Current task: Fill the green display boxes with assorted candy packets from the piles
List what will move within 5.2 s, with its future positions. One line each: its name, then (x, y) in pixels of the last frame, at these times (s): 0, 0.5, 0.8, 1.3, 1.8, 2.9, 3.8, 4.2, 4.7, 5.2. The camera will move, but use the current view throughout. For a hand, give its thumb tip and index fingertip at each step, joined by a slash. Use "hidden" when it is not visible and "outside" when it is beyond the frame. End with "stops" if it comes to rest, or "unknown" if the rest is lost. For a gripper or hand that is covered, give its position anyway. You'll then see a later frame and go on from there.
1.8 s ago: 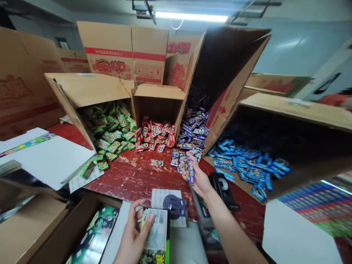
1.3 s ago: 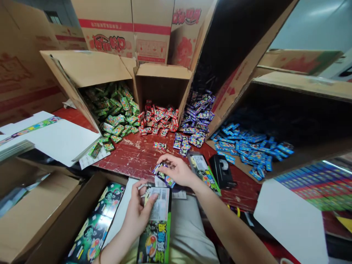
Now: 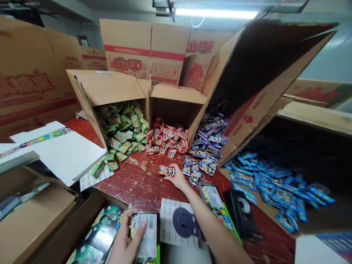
slim green candy box: (145, 242) (144, 249) outside (148, 243) (132, 235) outside (156, 257) outside outside outside
red candy packet: (167, 171) (155, 185) (153, 210) hidden hidden hidden hidden hidden hidden hidden
green candy packet: (113, 166) (113, 166) (113, 166) (113, 166) (120, 167) (160, 222) (159, 226) (158, 241) (157, 239) (154, 241)
left hand: (144, 220)/(137, 211) (145, 222)/(134, 208) (150, 229)/(136, 212) (152, 230)/(141, 221) (133, 222)/(121, 217) (158, 232)/(146, 215) (161, 235)/(147, 203) (156, 239)/(150, 222) (153, 243)/(143, 223) (150, 241)/(144, 225)
right hand: (164, 178)/(169, 168) (161, 180)/(163, 173) (142, 202)/(142, 200) (154, 216)/(153, 217) (123, 171)/(128, 164) (160, 213)/(163, 200) (165, 224)/(161, 212) (161, 240)/(159, 224) (162, 250)/(170, 224) (162, 250)/(168, 229)

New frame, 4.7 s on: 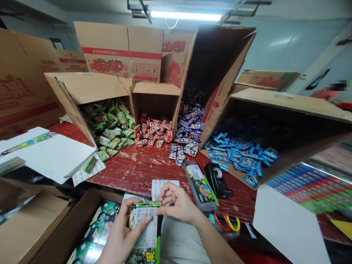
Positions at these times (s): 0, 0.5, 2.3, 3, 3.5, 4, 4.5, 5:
slim green candy box: (145, 238) (144, 238) hidden (151, 229) (151, 235) (150, 229) (153, 227) (158, 179)
left hand: (148, 216)/(138, 203) (145, 216)/(140, 206) (133, 182)/(132, 177) (156, 192)/(153, 191) (156, 196)/(154, 195) (158, 193)/(154, 186) (164, 196)/(154, 183) (168, 214)/(163, 200)
right hand: (155, 220)/(161, 201) (155, 220)/(160, 205) (141, 170)/(140, 162) (166, 184)/(168, 183) (163, 185)/(162, 174) (159, 186)/(160, 165) (164, 181)/(162, 169) (185, 177)/(190, 168)

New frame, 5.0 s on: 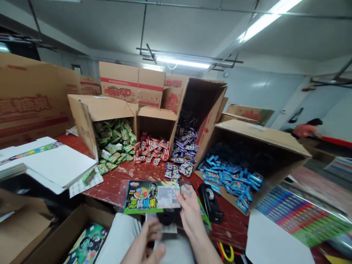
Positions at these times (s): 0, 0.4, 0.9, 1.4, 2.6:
slim green candy box: (153, 198) (135, 238) outside outside outside
left hand: (161, 237)/(157, 221) (137, 225)/(120, 201) (137, 232)/(134, 222) (137, 231)/(135, 231) (148, 235)/(140, 228)
right hand: (180, 197)/(185, 188) (162, 228)/(173, 207) (150, 231)/(161, 211) (145, 229)/(158, 205) (143, 216)/(148, 216)

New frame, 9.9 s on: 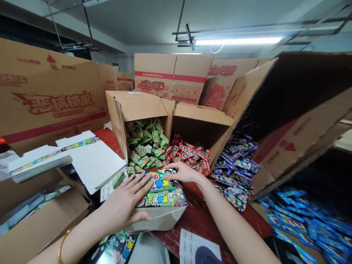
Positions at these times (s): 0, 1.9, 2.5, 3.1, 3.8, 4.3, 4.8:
large display box with printed lid: (156, 199) (165, 179) (156, 190) (148, 190) (144, 192) (148, 192) (153, 191)
slim green candy box: (251, 249) (251, 249) (251, 249) (251, 249) (251, 249) (251, 249) outside
left hand: (149, 219)/(155, 182) (171, 187)/(165, 165) (158, 201)/(156, 170) (154, 204)/(158, 169) (155, 194)/(158, 174) unknown
right hand: (164, 179)/(161, 172) (160, 167)/(162, 169) (161, 173)/(161, 169) (158, 204)/(157, 171) (156, 204)/(158, 172) unknown

